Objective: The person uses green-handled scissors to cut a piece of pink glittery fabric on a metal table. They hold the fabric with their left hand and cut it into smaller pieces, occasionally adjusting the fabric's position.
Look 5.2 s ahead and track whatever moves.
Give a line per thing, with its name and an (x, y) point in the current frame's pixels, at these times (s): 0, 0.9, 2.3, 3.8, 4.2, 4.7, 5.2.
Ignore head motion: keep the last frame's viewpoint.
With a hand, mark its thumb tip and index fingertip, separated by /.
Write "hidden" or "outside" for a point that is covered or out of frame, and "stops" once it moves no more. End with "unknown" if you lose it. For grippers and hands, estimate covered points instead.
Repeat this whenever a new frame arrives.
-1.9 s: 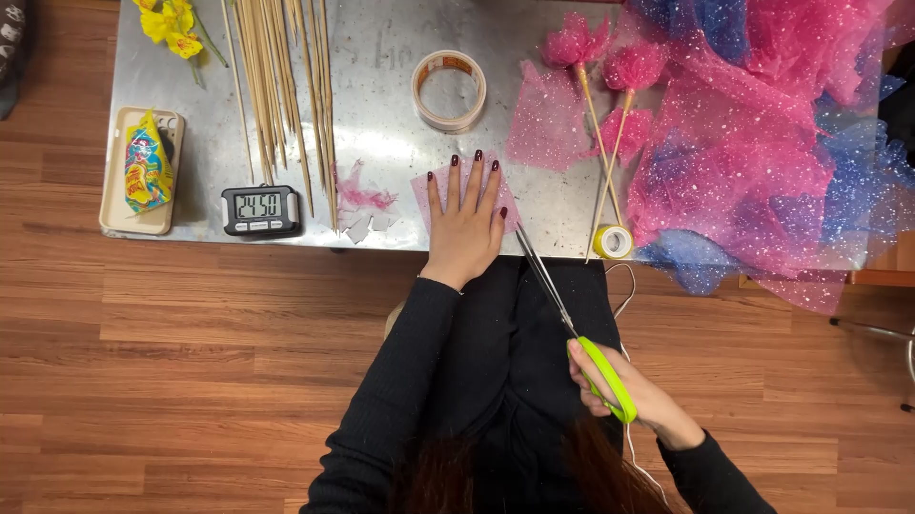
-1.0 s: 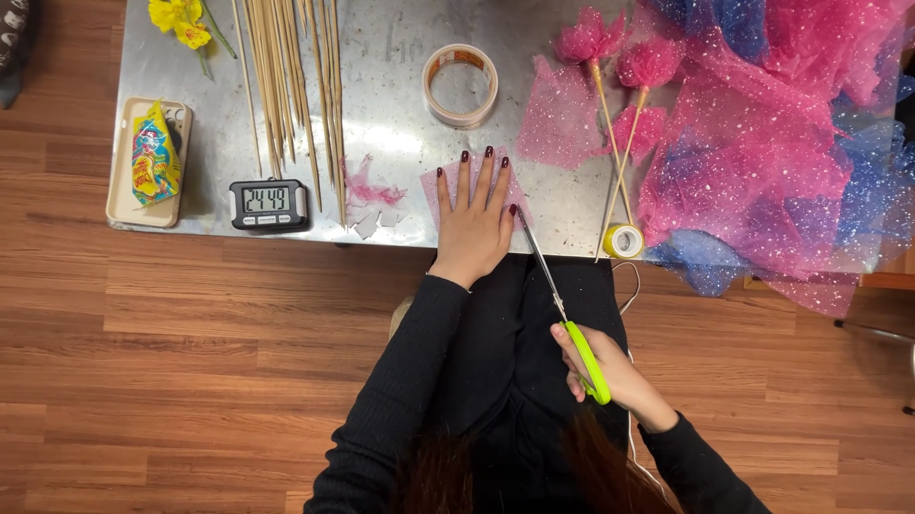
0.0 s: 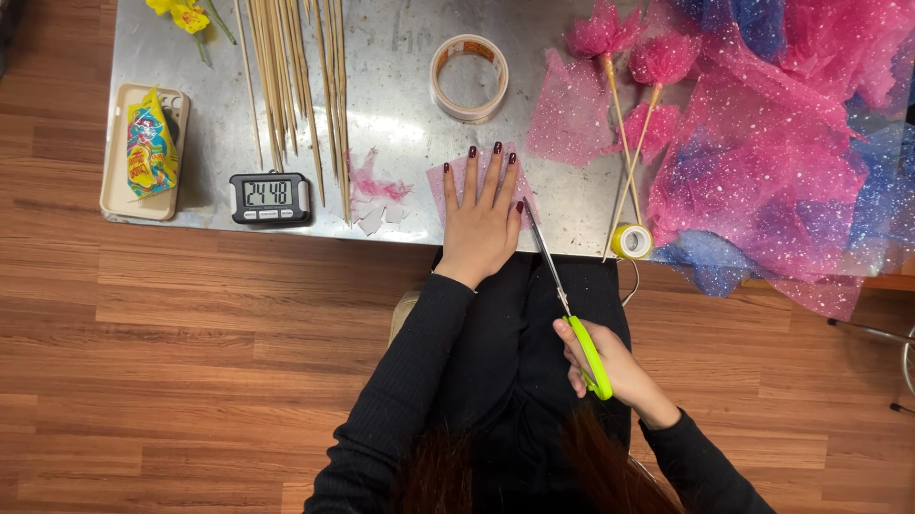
green-handled scissors: (565, 301) (567, 298) (560, 285) (558, 275) (557, 272) (554, 265) (553, 264)
right hand: (559, 318)/(565, 351) (566, 315)/(569, 349) (555, 303)/(561, 337) (552, 293)/(561, 326) (549, 292)/(558, 324) (546, 283)/(555, 315) (547, 285)/(552, 315)

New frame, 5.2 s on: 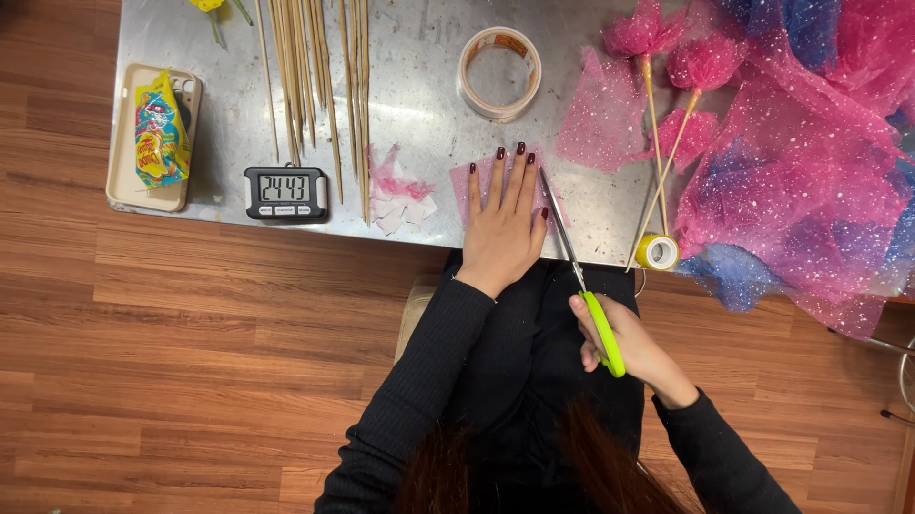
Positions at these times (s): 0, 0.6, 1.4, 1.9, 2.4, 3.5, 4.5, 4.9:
green-handled scissors: (579, 274) (578, 267) (575, 257) (574, 253) (574, 248) (647, 282) (552, 249) (524, 244)
square of pink glittery fabric: (502, 193) (501, 194) (501, 196) (501, 196) (500, 195) (505, 216) stops
thin pink fabric strip: (563, 211) (563, 211) (563, 211) (563, 211) (563, 211) (596, 187) (401, 171) (413, 161)
right hand: (573, 297)/(575, 326) (569, 288)/(576, 320) (566, 281)/(575, 313) (566, 273)/(575, 306) (563, 270)/(575, 302) (697, 291)/(666, 339) (570, 256)/(544, 297) (534, 252)/(517, 294)

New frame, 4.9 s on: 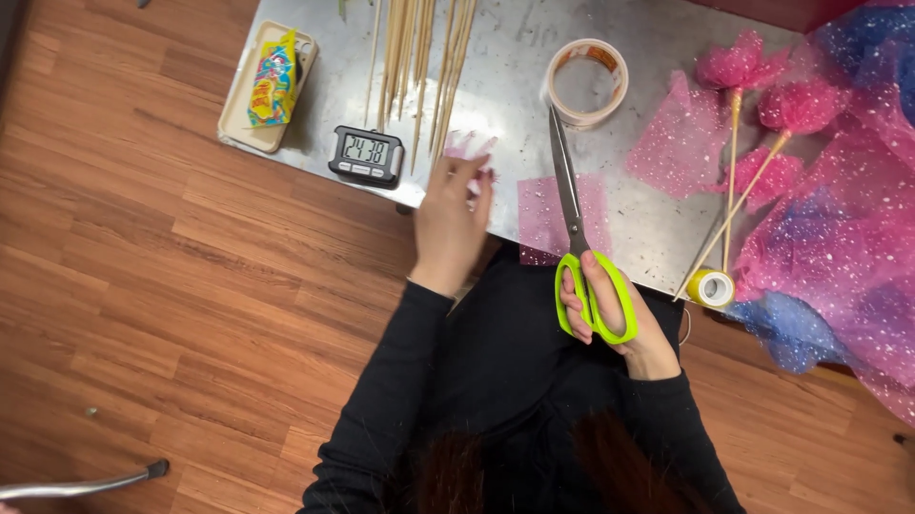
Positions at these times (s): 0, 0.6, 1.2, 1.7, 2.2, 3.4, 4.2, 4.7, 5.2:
green-handled scissors: (578, 237) (660, 265) (668, 321) (653, 342) (644, 365) (627, 338) stops
square of pink glittery fabric: (562, 218) (568, 207) stops
left hand: (486, 179)/(488, 161) (615, 232)/(606, 226) (616, 235)/(622, 189) (609, 228)/(619, 186) (610, 224)/(619, 177) (608, 223)/(615, 177) stops
right hand: (586, 245)/(560, 285) (666, 284)/(628, 306) (671, 346)/(661, 366) (653, 364)/(633, 383) (640, 396)/(619, 412) (618, 356)/(604, 380) (616, 355)/(603, 381) (612, 352)/(600, 382) (616, 356)/(606, 394)

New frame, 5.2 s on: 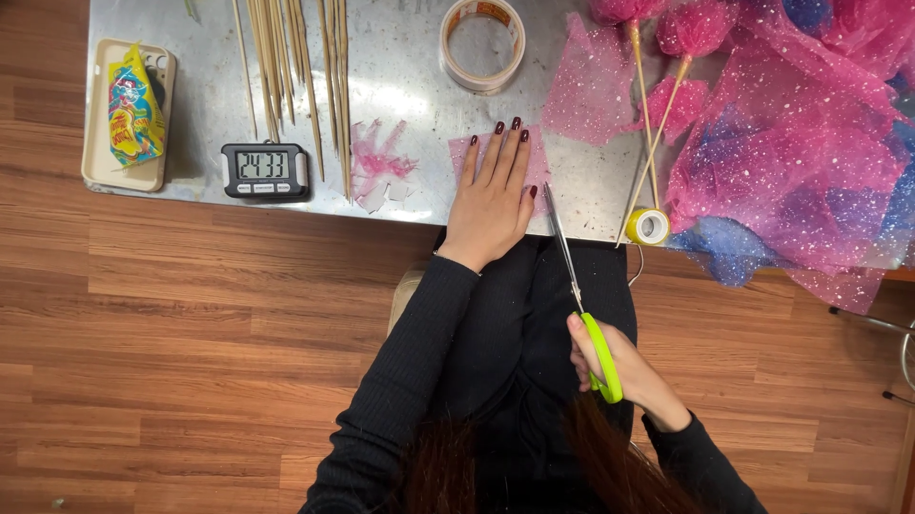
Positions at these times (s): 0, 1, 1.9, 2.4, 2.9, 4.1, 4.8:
green-handled scissors: (578, 294) (570, 281) (571, 271) (567, 266) (563, 264) (574, 262) (568, 249)
right hand: (571, 318)/(571, 356) (560, 301)/(565, 336) (562, 289)/(560, 321) (556, 287)/(553, 316) (554, 287)/(552, 314) (567, 283)/(569, 316) (559, 267)/(563, 300)

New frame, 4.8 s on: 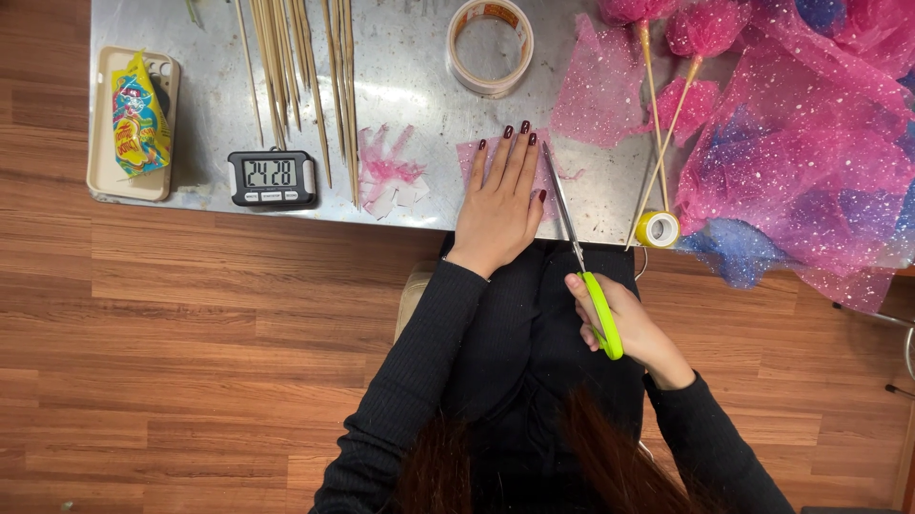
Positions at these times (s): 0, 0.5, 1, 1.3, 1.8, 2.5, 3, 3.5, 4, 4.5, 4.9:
green-handled scissors: (579, 254) (578, 259) (572, 253) (573, 250) (572, 245) (570, 235) (613, 248) (631, 259) (580, 223) (492, 219) (536, 214)
thin pink fabric strip: (570, 174) (570, 174) (570, 174) (570, 174) hidden hidden hidden (604, 162) (458, 162) hidden hidden
left hand: (539, 191)/(536, 142) (540, 193)/(536, 143) (539, 191)/(535, 144) (541, 192)/(536, 143) (540, 192)/(535, 142) (540, 192)/(537, 142) (542, 194)/(541, 152) (575, 165)/(580, 160) (449, 175)/(448, 166) (365, 197)/(349, 178) (453, 199)/(453, 176)
right hand: (571, 273)/(574, 306) (571, 278)/(572, 308) (563, 276)/(564, 304) (565, 268)/(564, 300) (565, 266)/(566, 296) (561, 256)/(565, 288) (638, 252)/(610, 298) (665, 269)/(629, 314) (589, 236)/(571, 272) (497, 238)/(496, 273) (540, 232)/(531, 265)

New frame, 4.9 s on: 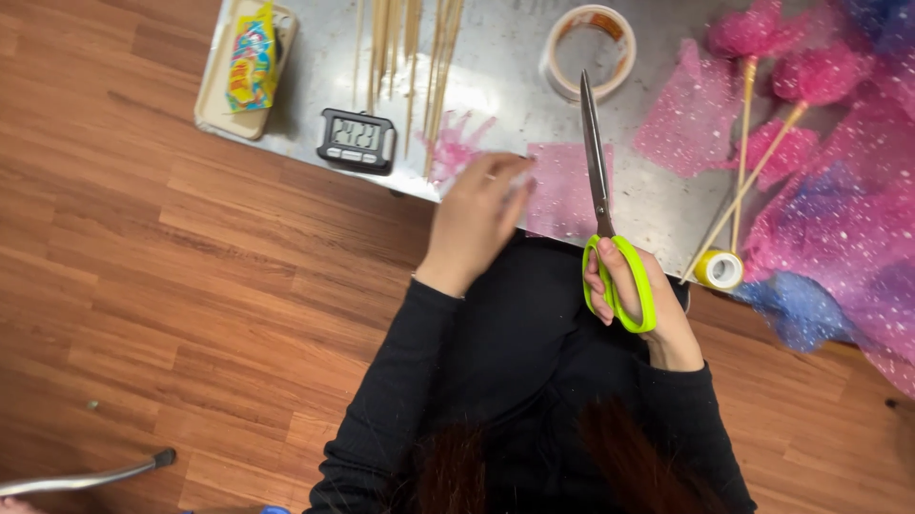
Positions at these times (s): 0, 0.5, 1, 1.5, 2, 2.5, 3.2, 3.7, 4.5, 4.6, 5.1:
green-handled scissors: (603, 220) (661, 254) (667, 260) (676, 273) (665, 284) (653, 280) (668, 275) (656, 267) (655, 265) (656, 263) (664, 271)
square of pink glittery fabric: (569, 190) (582, 205) (585, 204) (581, 205) (583, 206) (578, 206) (580, 204) (585, 215) (581, 227) (586, 218) (586, 212)
left hand: (525, 188)/(531, 165) (569, 208)/(571, 193) (574, 219)/(578, 211) (600, 233)/(598, 204) (606, 234)/(623, 195) (608, 234)/(618, 188) (589, 230)/(603, 228) (588, 242)/(604, 237) (568, 219)/(559, 191) (578, 213)/(572, 203) (585, 204)/(611, 163)
right hand: (604, 238)/(586, 270) (658, 268)/(634, 300) (661, 274)/(640, 304) (671, 287)/(648, 316) (660, 312)/(633, 319) (648, 305)/(626, 320) (659, 303)/(650, 319) (646, 301)/(640, 309) (646, 294)/(645, 301) (644, 296)/(643, 302) (647, 316)/(638, 298)

